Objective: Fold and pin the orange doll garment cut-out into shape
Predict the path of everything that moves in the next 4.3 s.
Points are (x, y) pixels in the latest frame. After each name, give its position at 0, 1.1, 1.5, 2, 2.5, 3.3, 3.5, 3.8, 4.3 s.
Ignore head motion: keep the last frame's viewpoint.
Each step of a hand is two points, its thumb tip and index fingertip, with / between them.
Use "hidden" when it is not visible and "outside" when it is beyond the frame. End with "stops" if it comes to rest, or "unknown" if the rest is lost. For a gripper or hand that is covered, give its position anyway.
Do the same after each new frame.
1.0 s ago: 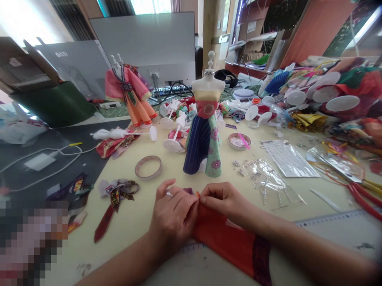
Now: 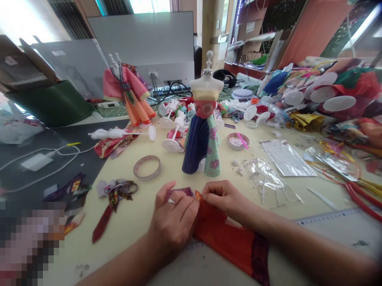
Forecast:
orange doll garment with purple cuffs: (209, 225) (208, 224) (210, 224) (205, 218) (201, 208) (211, 215) (210, 216) (209, 218) (204, 217)
left hand: (194, 206)/(201, 202) (194, 203)/(201, 201) (194, 204)/(200, 203) (187, 195)/(192, 192) (182, 188)/(182, 173) (208, 197)/(207, 195) (209, 201)/(209, 197) (210, 199)/(210, 201) (207, 194)/(206, 198)
right hand: (204, 198)/(206, 205) (205, 196)/(207, 204) (203, 196)/(206, 204) (210, 200)/(212, 207) (220, 200)/(216, 203) (219, 195)/(213, 195) (216, 193)/(211, 193) (214, 193)/(209, 191) (212, 194)/(207, 197)

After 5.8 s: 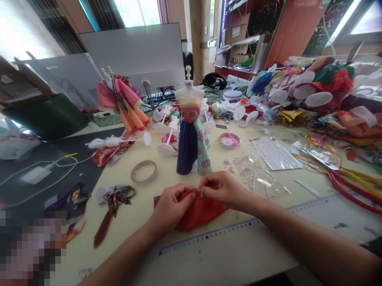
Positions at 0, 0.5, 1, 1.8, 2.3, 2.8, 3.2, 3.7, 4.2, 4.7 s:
left hand: (198, 193)/(200, 196) (197, 193)/(200, 194) (198, 194)/(199, 199) (196, 197)/(197, 201) (196, 190)/(197, 194) (195, 193)/(198, 196) (195, 191)/(197, 195) (194, 186)/(193, 191) (187, 187)/(188, 180) (190, 188)/(193, 188)
right hand: (206, 191)/(203, 195) (204, 188)/(199, 192) (204, 193)/(202, 196) (204, 195)/(202, 198) (202, 189)/(199, 192) (204, 193)/(203, 195) (203, 192)/(201, 194) (199, 191)/(197, 194) stops

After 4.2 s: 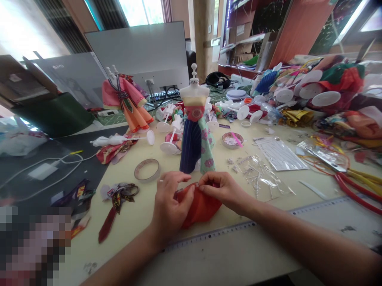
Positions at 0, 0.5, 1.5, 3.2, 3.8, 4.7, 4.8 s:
orange doll garment with purple cuffs: (200, 207) (202, 209) (202, 210) (196, 217) (196, 216) (194, 214) (193, 213)
left hand: (190, 186)/(191, 179) (193, 187)/(197, 187) (192, 187)/(196, 189) (243, 153)/(244, 157) (235, 135)/(230, 132) (246, 136)/(247, 134) (252, 144)/(253, 141)
right hand: (201, 188)/(199, 191) (203, 189)/(199, 192) (203, 191)/(199, 193) (202, 196)/(202, 198) stops

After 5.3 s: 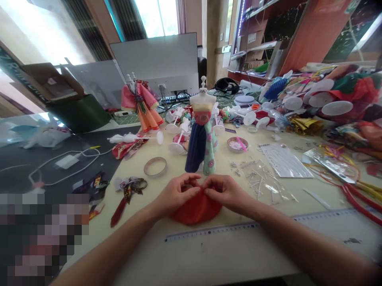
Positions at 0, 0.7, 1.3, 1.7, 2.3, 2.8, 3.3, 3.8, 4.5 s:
orange doll garment with purple cuffs: (196, 208) (202, 218) (201, 221) (198, 228) (193, 213) (196, 213) stops
left hand: (201, 188)/(202, 178) (199, 203)/(202, 207) (195, 209)/(200, 213) (194, 213)/(198, 219) (191, 197)/(194, 201) (191, 199)/(192, 204) (193, 201)/(192, 207) (192, 197)/(191, 202) (197, 196)/(194, 205)
right hand: (209, 191)/(204, 194) (216, 195)/(212, 201) (212, 187)/(210, 193) (202, 200)/(200, 203) (198, 191)/(204, 196) (200, 194)/(202, 199) (201, 195)/(202, 200) (199, 189)/(201, 194) (205, 194)/(205, 199)

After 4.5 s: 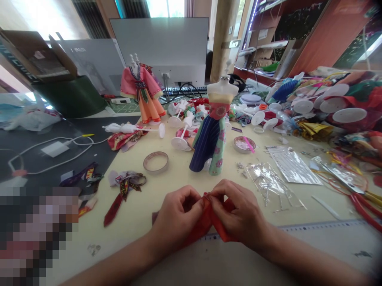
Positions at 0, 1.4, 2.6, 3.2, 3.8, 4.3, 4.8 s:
orange doll garment with purple cuffs: (205, 218) (201, 221) (198, 224) (201, 221) (205, 225) (202, 225) (200, 221)
left hand: (207, 199)/(201, 208) (203, 198)/(200, 206) (201, 193)/(201, 203) (201, 195)/(201, 203) (201, 201)/(204, 207) (201, 198)/(203, 204) (198, 187)/(202, 192)
right hand: (215, 197)/(215, 203) (213, 201)/(205, 205) (211, 203)/(204, 203) (211, 192)/(206, 193) (213, 202)/(215, 207) (214, 202)/(211, 206) (216, 195)/(209, 198)

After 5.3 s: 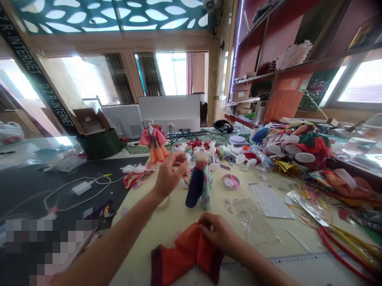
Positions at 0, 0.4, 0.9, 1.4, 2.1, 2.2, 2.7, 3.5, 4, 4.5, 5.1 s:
left hand: (188, 161)/(186, 153) (181, 197)/(183, 192) (168, 261)/(173, 268) (165, 240)/(167, 242) (178, 234)/(180, 230) (179, 234)/(181, 230) (181, 234)/(182, 233) (187, 237)/(184, 244) unknown
right hand: (204, 226)/(199, 227) (208, 219)/(204, 216) (215, 255)/(214, 264) (226, 233)/(221, 227) (211, 228)/(206, 228) (207, 229)/(205, 228) (209, 229)/(205, 230) (200, 239)/(204, 240) (201, 240)/(202, 243) (205, 239)/(204, 240) (201, 239)/(202, 240)

